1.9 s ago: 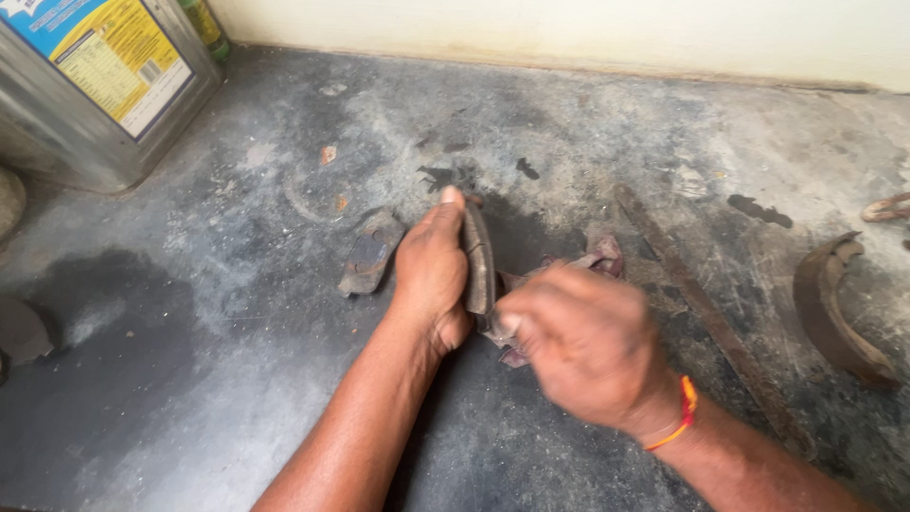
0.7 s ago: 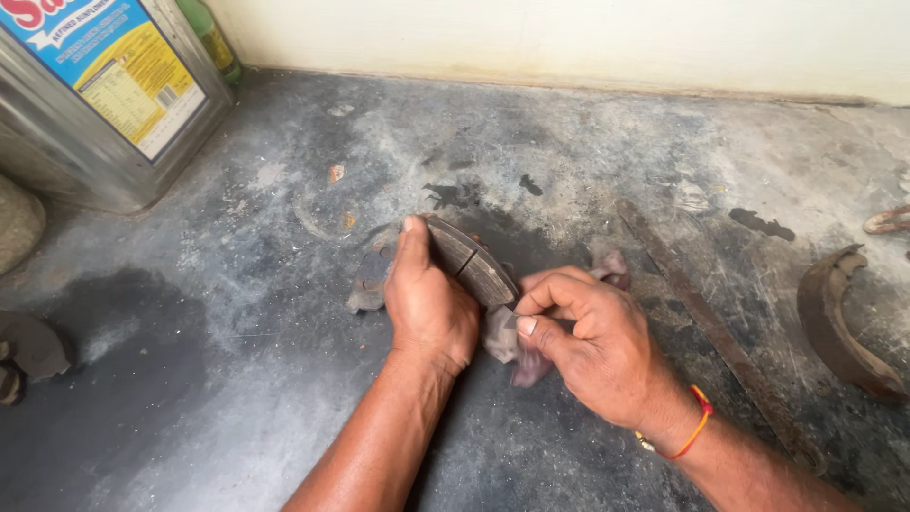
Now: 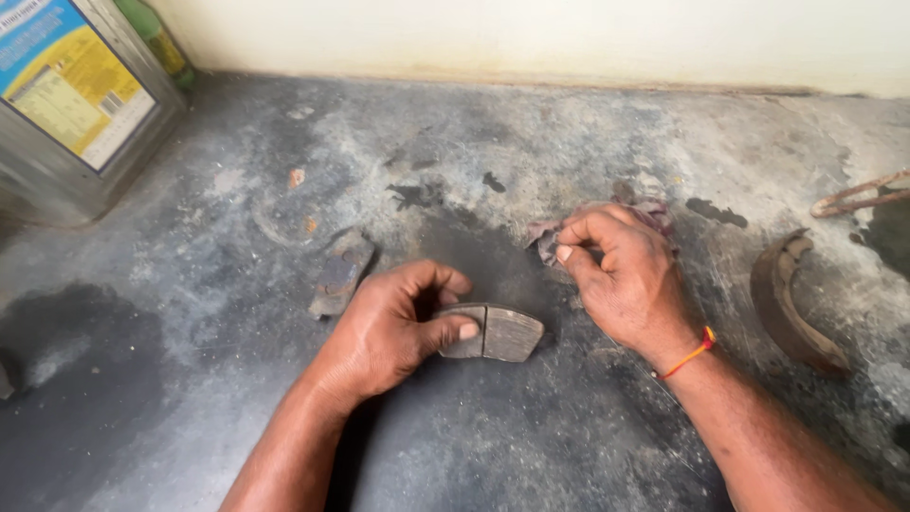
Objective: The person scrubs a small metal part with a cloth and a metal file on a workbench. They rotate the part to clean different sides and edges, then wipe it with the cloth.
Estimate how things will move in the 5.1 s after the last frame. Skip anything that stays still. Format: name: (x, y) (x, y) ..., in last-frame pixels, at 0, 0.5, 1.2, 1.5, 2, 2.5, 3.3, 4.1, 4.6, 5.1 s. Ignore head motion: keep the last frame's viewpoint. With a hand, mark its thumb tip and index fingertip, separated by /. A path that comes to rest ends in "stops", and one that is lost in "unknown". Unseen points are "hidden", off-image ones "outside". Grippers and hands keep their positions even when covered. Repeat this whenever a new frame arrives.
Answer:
dark grooved brake pad: (486, 331) (511, 298) (509, 274) (513, 274) (514, 272) (510, 274) (510, 264) (495, 285) (497, 275) (496, 274)
dirty maroon cloth: (597, 228) (622, 230) stops
small flat metal blade: hidden hidden (548, 251) (548, 251) (545, 254) (531, 264) (508, 280) (507, 281) (486, 297) (472, 311)
left hand: (472, 328)/(467, 297) (508, 320)/(495, 290) (499, 309)/(490, 278) (503, 309)/(494, 276) (506, 307)/(496, 275) (505, 304)/(493, 275) (502, 302)/(488, 278) (491, 324)/(486, 295) (485, 319)/(485, 287) (482, 321)/(480, 284)
right hand: (568, 249)/(570, 244) (576, 235)/(580, 229) (560, 250)/(552, 249) (562, 248)/(551, 247) (556, 249)/(546, 250) (545, 263)/(536, 264) (523, 281)/(517, 283) (517, 279)/(515, 278) (498, 296)/(498, 293) (482, 305)/(484, 304)

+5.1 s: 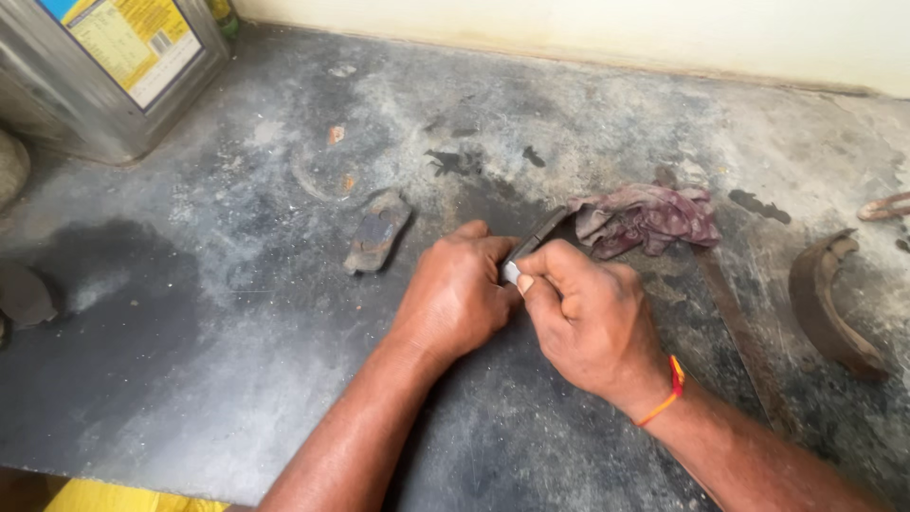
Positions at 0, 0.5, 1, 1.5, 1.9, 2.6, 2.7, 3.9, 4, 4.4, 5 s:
small flat metal blade: (513, 273) (525, 262) (521, 267) (547, 246) (544, 254) (537, 256) (552, 241) (524, 264) (524, 265) (535, 255) (536, 251)
left hand: (515, 287)/(517, 251) (525, 286)/(515, 266) (520, 285)/(512, 266) (518, 287)/(511, 268) (524, 285)/(515, 265) (525, 281)/(515, 263) (523, 287)/(513, 270) (523, 282)/(509, 263) (523, 281)/(511, 267) stops
right hand: (524, 267)/(525, 267) (540, 262)/(539, 262) (532, 266)/(535, 259) (560, 246)/(562, 241) (556, 251)/(557, 249) (551, 257)/(553, 249) (565, 244)/(567, 242) (543, 269)/(544, 257) (541, 266)/(543, 259) (549, 256)/(557, 251) (550, 255)/(558, 251)

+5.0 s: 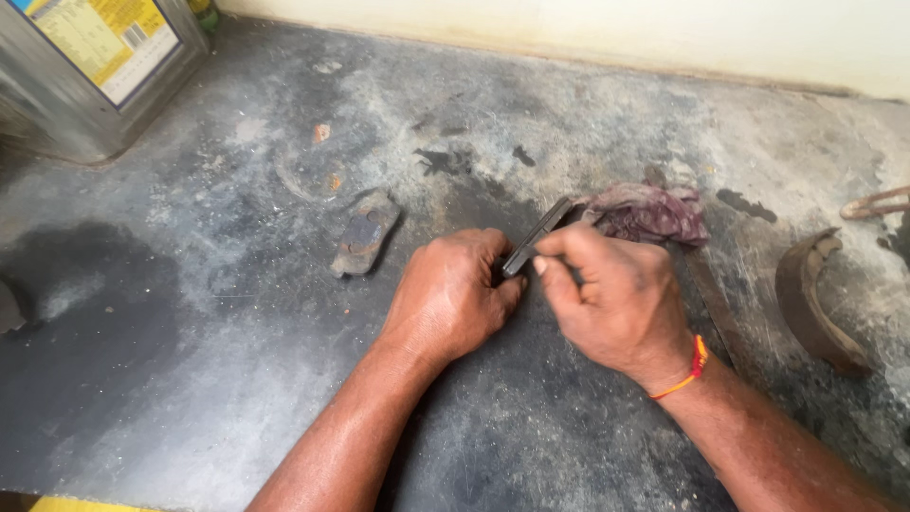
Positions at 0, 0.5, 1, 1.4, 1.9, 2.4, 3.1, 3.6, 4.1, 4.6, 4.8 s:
dark grooved brake pad: (537, 236) (540, 242) (538, 237) (539, 238) (543, 245) (541, 241) (538, 244) (520, 253) (524, 248) (514, 257) (515, 253)
small flat metal blade: (528, 255) (551, 241) (534, 252) hidden hidden hidden hidden hidden hidden hidden hidden
left hand: (516, 286)/(501, 273) (518, 287)/(502, 272) (518, 289)/(501, 274) (516, 286)/(505, 272) (524, 282)/(516, 271) (527, 278)/(516, 264) (523, 277)/(512, 270) (523, 274)/(517, 263) (520, 276)/(513, 261) stops
right hand: (542, 258)/(549, 254) (563, 240)/(569, 235) (545, 249)/(549, 249) (561, 235)/(567, 236) (598, 214)/(590, 204) (600, 216)/(591, 211) (583, 219)/(583, 217) (550, 242)/(543, 238) (552, 230)/(549, 223) (539, 238)/(531, 246) (538, 236)/(534, 242)

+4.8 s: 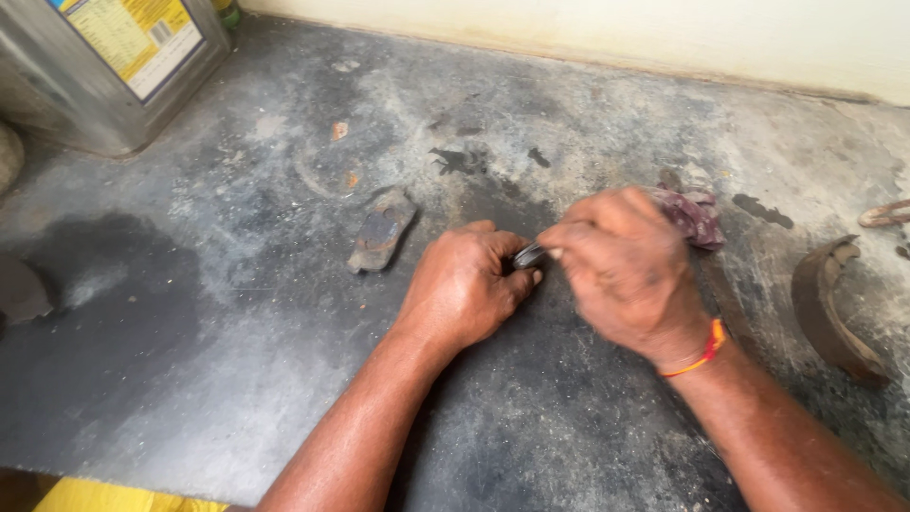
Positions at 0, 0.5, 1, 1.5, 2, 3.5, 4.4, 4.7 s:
dark grooved brake pad: (532, 255) (560, 244) (563, 241) hidden hidden (567, 248) (549, 250) (553, 248)
dirty maroon cloth: (680, 216) (680, 216) (646, 221) (555, 263) (561, 259) (644, 259) (589, 251) (551, 267)
right hand: (556, 238)/(552, 244) (612, 287)/(609, 287) (656, 198)/(669, 198) (535, 270)/(538, 268) (554, 270)/(552, 272) (618, 227)/(615, 232) (586, 241)/(583, 248) (556, 267)/(554, 270)

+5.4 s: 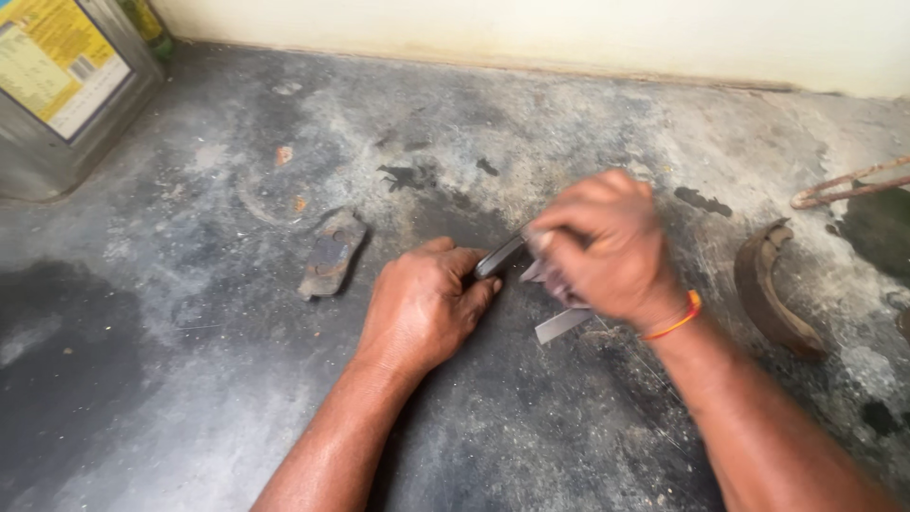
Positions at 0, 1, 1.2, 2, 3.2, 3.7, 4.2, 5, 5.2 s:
dark grooved brake pad: (505, 252) (509, 223) (503, 236) (491, 244) (503, 248) stops
dirty maroon cloth: (552, 274) (492, 255) (550, 257) (594, 228) (589, 196) stops
small flat metal blade: (563, 324) (563, 324) (563, 324) (563, 324) (546, 236) hidden hidden hidden hidden
left hand: (496, 285)/(492, 268) (497, 269)/(469, 267) (496, 273)/(474, 268) (506, 287)/(459, 236) (496, 298)/(475, 218) (510, 304)/(484, 235) stops
right hand: (542, 228)/(544, 239) (503, 258)/(504, 258) (539, 219)/(542, 212) (624, 174)/(626, 175) (549, 248)/(547, 227) (527, 237)/(529, 228) (531, 257)/(528, 252) (523, 242)/(525, 230) (522, 245)/(525, 235)

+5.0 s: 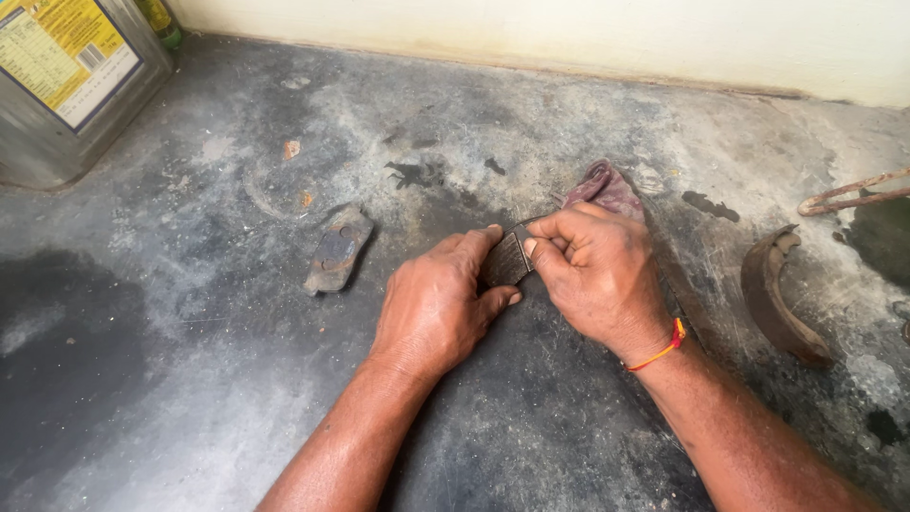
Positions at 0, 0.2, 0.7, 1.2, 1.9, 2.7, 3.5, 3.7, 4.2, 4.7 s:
dark grooved brake pad: (512, 253) (511, 254) (517, 251) (510, 257) (509, 258) (518, 251) (516, 250) (519, 247) (509, 246) (498, 240)
left hand: (516, 301)/(494, 229) (519, 301)/(494, 230) (519, 303)/(493, 231) (521, 305)/(493, 234) (523, 305)/(490, 231) (523, 299)/(491, 230) (525, 298)/(490, 228) (522, 294)/(486, 229) (489, 253)/(470, 242) (483, 238)/(458, 224)
right hand: (532, 242)/(534, 230) (531, 245)/(534, 235) (547, 250)/(549, 251) (529, 240)/(529, 231) (531, 239)/(528, 232) (552, 249)/(553, 244) (544, 260)/(541, 256) (560, 285)/(556, 281) (569, 232)/(567, 236) (569, 234)/(570, 235)

